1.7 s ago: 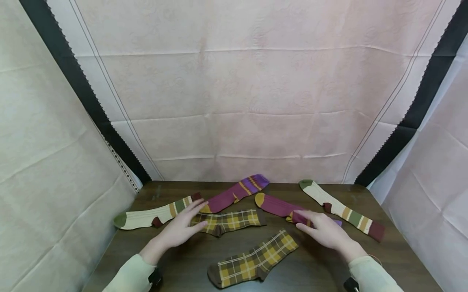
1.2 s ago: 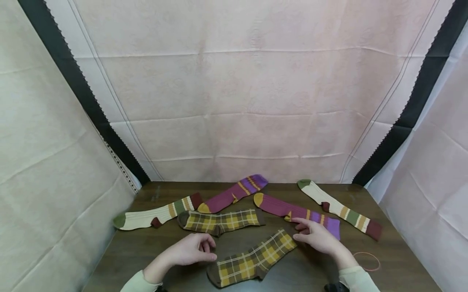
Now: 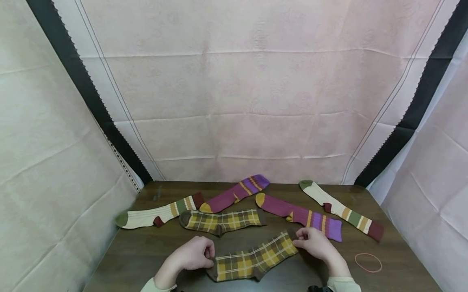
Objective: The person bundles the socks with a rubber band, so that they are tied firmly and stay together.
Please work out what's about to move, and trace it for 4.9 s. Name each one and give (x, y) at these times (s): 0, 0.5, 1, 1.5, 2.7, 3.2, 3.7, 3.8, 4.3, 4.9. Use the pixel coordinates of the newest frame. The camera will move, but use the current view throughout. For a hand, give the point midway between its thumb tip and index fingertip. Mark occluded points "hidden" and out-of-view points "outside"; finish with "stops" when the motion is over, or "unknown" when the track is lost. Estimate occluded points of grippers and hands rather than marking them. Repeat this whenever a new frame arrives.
yellow and brown plaid sock: (253, 260) (247, 260) (243, 259) stops
left hand: (210, 262) (201, 246) (197, 245) (197, 245) (187, 221) (180, 212) (183, 216) stops
right hand: (293, 241) (297, 255) (290, 256) (289, 256) (277, 230) (263, 216) (260, 214) (259, 215) stops

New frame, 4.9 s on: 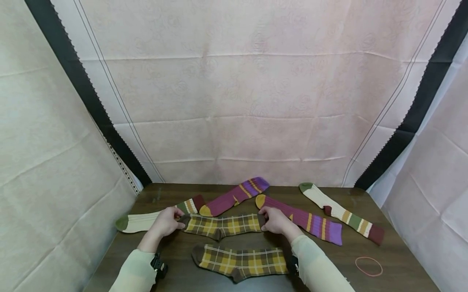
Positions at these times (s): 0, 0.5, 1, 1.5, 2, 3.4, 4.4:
yellow and brown plaid sock: (222, 226) (222, 226) (223, 227) (222, 226) (222, 226) (235, 226) (246, 261)
left hand: (182, 221) (182, 221) (182, 221) (183, 222) (183, 221) (192, 213) (203, 241)
right hand: (259, 221) (259, 220) (259, 219) (259, 219) (262, 222) (278, 222) (290, 247)

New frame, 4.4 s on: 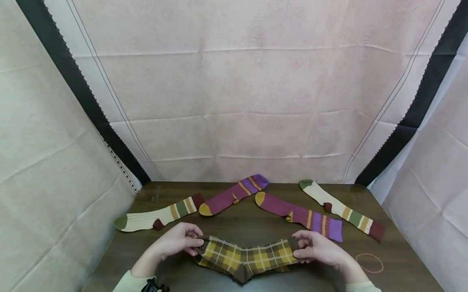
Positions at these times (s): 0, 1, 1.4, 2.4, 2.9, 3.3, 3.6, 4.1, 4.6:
left hand: (202, 240) (198, 242) (196, 244) (196, 242) (197, 241) (196, 241) (195, 240) (195, 229) (199, 220)
right hand: (290, 245) (287, 252) (285, 248) (284, 242) (284, 240) (284, 240) (283, 240) (282, 225) (271, 201)

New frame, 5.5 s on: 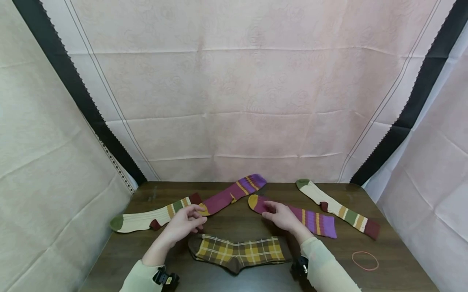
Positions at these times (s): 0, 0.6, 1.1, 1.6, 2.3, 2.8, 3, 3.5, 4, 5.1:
magenta sock with purple and yellow stripes: (292, 213) (283, 215) (276, 217) (271, 218) (272, 218) (270, 220) stops
left hand: (205, 214) (224, 212) (232, 216) (226, 214) (226, 217) (224, 220) stops
right hand: (262, 208) (256, 214) (250, 217) (244, 221) (244, 221) (251, 215) (267, 211) (305, 211) (306, 216) (306, 220)

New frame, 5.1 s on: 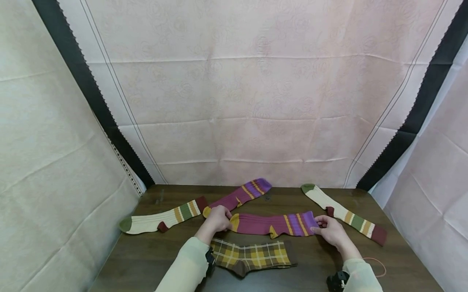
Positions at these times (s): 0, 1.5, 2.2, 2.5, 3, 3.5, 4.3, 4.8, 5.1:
magenta sock with purple and yellow stripes: (275, 225) (272, 224) (266, 218) (262, 219) (259, 222) (253, 231) (248, 247) (245, 257) (244, 255)
left hand: (230, 224) (231, 217) (222, 208) (218, 208) (214, 209) (207, 214) (199, 228) (196, 237) (197, 242)
right hand: (312, 225) (311, 220) (310, 215) (307, 216) (305, 218) (300, 228) (296, 242) (292, 248) (291, 252)

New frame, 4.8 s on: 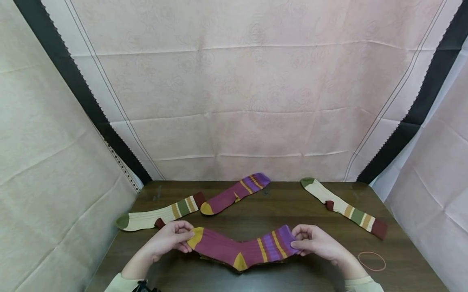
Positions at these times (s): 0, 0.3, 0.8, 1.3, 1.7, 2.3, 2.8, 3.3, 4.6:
left hand: (193, 233) (194, 238) (194, 240) (197, 239) (197, 241) (197, 239) (197, 238) (197, 237) (216, 208)
right hand: (290, 243) (289, 247) (289, 249) (288, 246) (287, 244) (287, 236) (286, 236) (286, 236) (253, 195)

